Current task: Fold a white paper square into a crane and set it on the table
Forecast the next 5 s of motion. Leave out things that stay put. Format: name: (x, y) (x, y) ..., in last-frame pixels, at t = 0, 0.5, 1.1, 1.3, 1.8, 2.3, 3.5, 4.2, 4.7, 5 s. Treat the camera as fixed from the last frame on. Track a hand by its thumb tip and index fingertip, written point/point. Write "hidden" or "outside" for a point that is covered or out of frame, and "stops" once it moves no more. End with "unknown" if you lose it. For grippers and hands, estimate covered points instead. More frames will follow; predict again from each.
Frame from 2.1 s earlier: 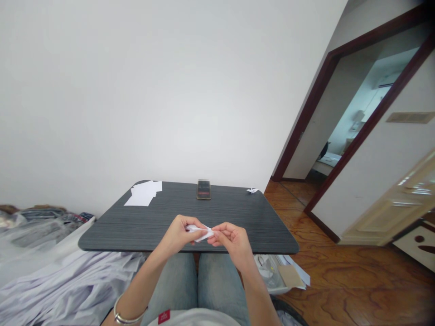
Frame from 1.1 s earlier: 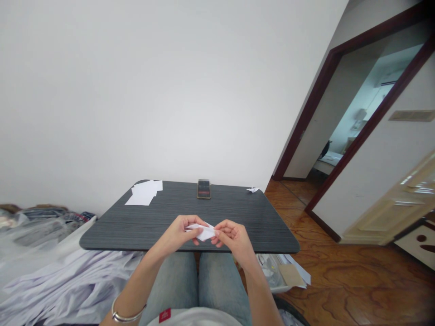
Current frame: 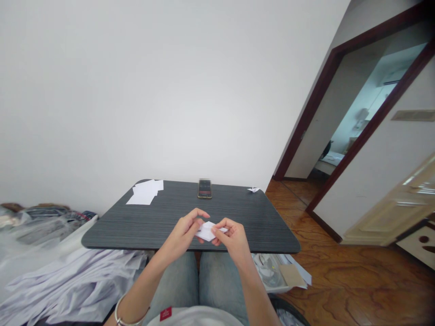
left hand: (205, 220)/(209, 219) (209, 224)/(209, 220) (210, 227)/(212, 217) (210, 228)/(212, 217) (209, 225)/(212, 217) (209, 226)/(209, 215) (210, 228)/(211, 218) (205, 228)/(207, 213) stops

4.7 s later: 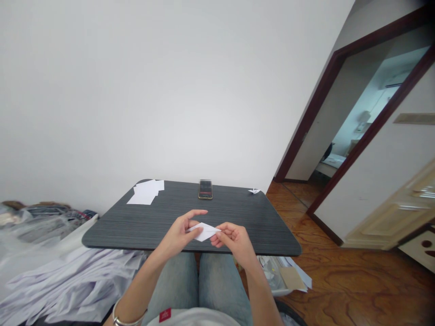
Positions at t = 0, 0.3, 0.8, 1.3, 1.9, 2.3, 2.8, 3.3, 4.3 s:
partly folded white paper crane: (204, 232) (204, 232) (206, 232) (206, 233) (205, 235) (207, 235) (209, 235) (207, 235) (212, 225)
right hand: (215, 233)/(213, 233) (217, 230)/(214, 233) (220, 230)/(219, 232) (221, 229)/(219, 233) (214, 232)/(216, 238) (217, 230)/(219, 236) (214, 231)/(215, 236) (215, 232)/(214, 237) (220, 224)/(219, 230)

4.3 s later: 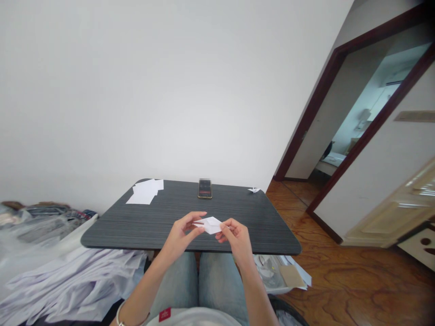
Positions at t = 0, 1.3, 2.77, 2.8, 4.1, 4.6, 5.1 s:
partly folded white paper crane: (211, 225) (210, 222) (206, 221) (206, 221) (206, 219) (207, 221) (204, 218)
left hand: (204, 227)/(208, 215) (209, 225)/(208, 229) (206, 224)/(204, 226) (206, 224)/(203, 226) (207, 224)/(205, 225) (208, 226)/(205, 228) (205, 221)/(201, 224)
right hand: (220, 223)/(219, 229) (215, 231)/(215, 230) (216, 228)/(216, 228) (217, 226)/(216, 226) (215, 229)/(215, 230) (214, 229)/(217, 230) (220, 223)/(216, 225)

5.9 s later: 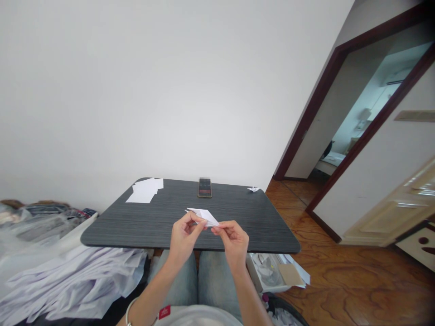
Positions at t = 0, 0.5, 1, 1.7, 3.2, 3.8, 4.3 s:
left hand: (207, 222)/(205, 225) (207, 223)/(204, 225) (207, 223)/(204, 225) (206, 221)/(203, 208) (204, 222)/(204, 215) (205, 222)/(205, 217) (207, 224)/(207, 219)

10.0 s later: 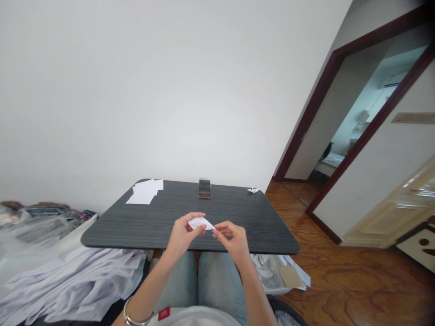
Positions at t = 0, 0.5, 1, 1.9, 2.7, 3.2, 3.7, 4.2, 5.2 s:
left hand: (207, 226)/(205, 216) (207, 227)/(206, 216) (210, 227)/(209, 217) (208, 225)/(210, 218) (207, 229)/(207, 212) (204, 227)/(201, 207) (208, 228)/(205, 210) (205, 226)/(202, 209) (204, 223)/(203, 221)

